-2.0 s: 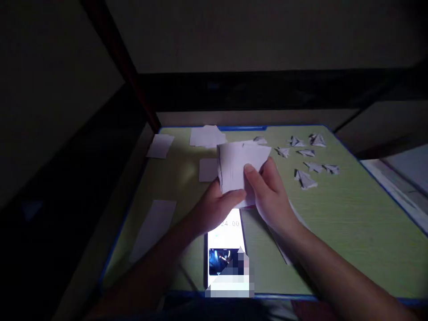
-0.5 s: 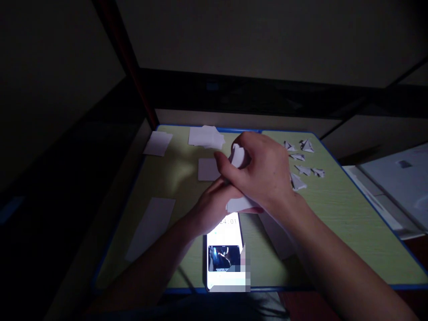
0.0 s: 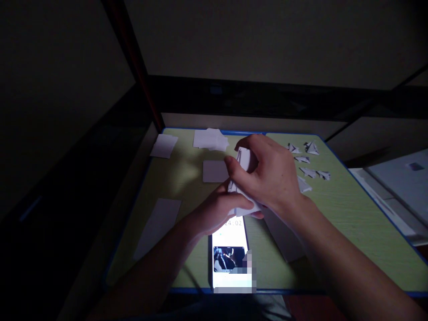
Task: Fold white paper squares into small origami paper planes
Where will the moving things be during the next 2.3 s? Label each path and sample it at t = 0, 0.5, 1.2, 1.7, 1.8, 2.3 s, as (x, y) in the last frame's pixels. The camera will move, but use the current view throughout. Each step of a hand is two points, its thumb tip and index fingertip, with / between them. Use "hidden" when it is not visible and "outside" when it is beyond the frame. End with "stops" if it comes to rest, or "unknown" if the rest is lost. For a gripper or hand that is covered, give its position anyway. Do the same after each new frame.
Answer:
stack of white paper squares: (243, 180) (244, 194) (216, 164) (166, 146) stops
left hand: (256, 206)/(265, 185) (254, 212)/(259, 195) (225, 173)/(235, 160) (137, 255)/(148, 250) (155, 267)/(163, 254) (148, 303)/(158, 284)
right hand: (224, 159)/(236, 158) (221, 161)/(232, 167) (218, 148)/(217, 144) (172, 137)/(170, 131) (173, 140)/(170, 134) (218, 134)/(215, 121)

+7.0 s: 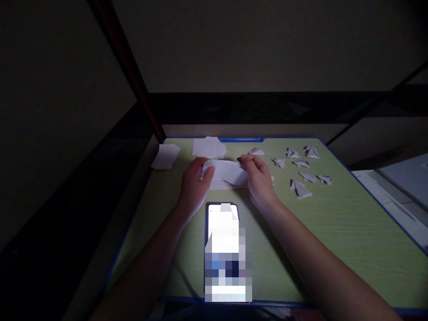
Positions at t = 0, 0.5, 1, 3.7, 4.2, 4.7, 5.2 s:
stack of white paper strips: (225, 173) (220, 179) (223, 183) (225, 172) stops
left hand: (212, 169)/(211, 165) (210, 181)/(212, 168) (216, 181)/(221, 176) unknown
right hand: (244, 156)/(240, 161) (237, 162)/(235, 165) (235, 167)/(234, 165) (241, 165)/(237, 166) stops

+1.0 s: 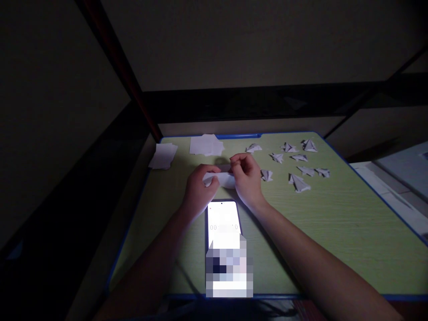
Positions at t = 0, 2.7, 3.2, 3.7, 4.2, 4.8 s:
stack of white paper strips: (221, 180) (224, 169) stops

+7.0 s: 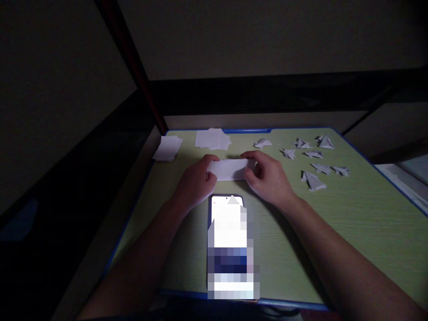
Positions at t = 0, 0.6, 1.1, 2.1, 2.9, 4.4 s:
right hand: (248, 171)/(240, 158) (249, 171)/(242, 163) (249, 172)/(242, 165) (249, 171)/(243, 162) (245, 157)/(243, 164) (249, 169)/(243, 160)

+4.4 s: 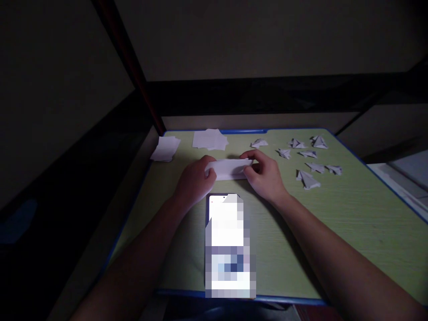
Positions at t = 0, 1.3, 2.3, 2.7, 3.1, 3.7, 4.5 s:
left hand: (210, 170)/(215, 165) (208, 170)/(213, 166) (208, 168)/(213, 163) (210, 170)/(213, 167) (210, 167)/(213, 165) (207, 161)/(210, 159) (192, 165)/(197, 167)
right hand: (246, 168)/(240, 160) (241, 168)/(236, 162) (244, 164)/(240, 161) (245, 167)/(239, 161) (246, 160)/(245, 161) (246, 158)/(252, 162) (237, 158)/(253, 162)

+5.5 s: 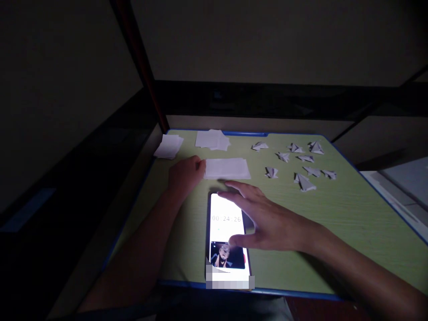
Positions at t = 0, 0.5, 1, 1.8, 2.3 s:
left hand: (203, 161)/(199, 171) (203, 161)/(199, 168) (204, 162)/(200, 167) (204, 163)/(201, 168) (204, 162)/(202, 160)

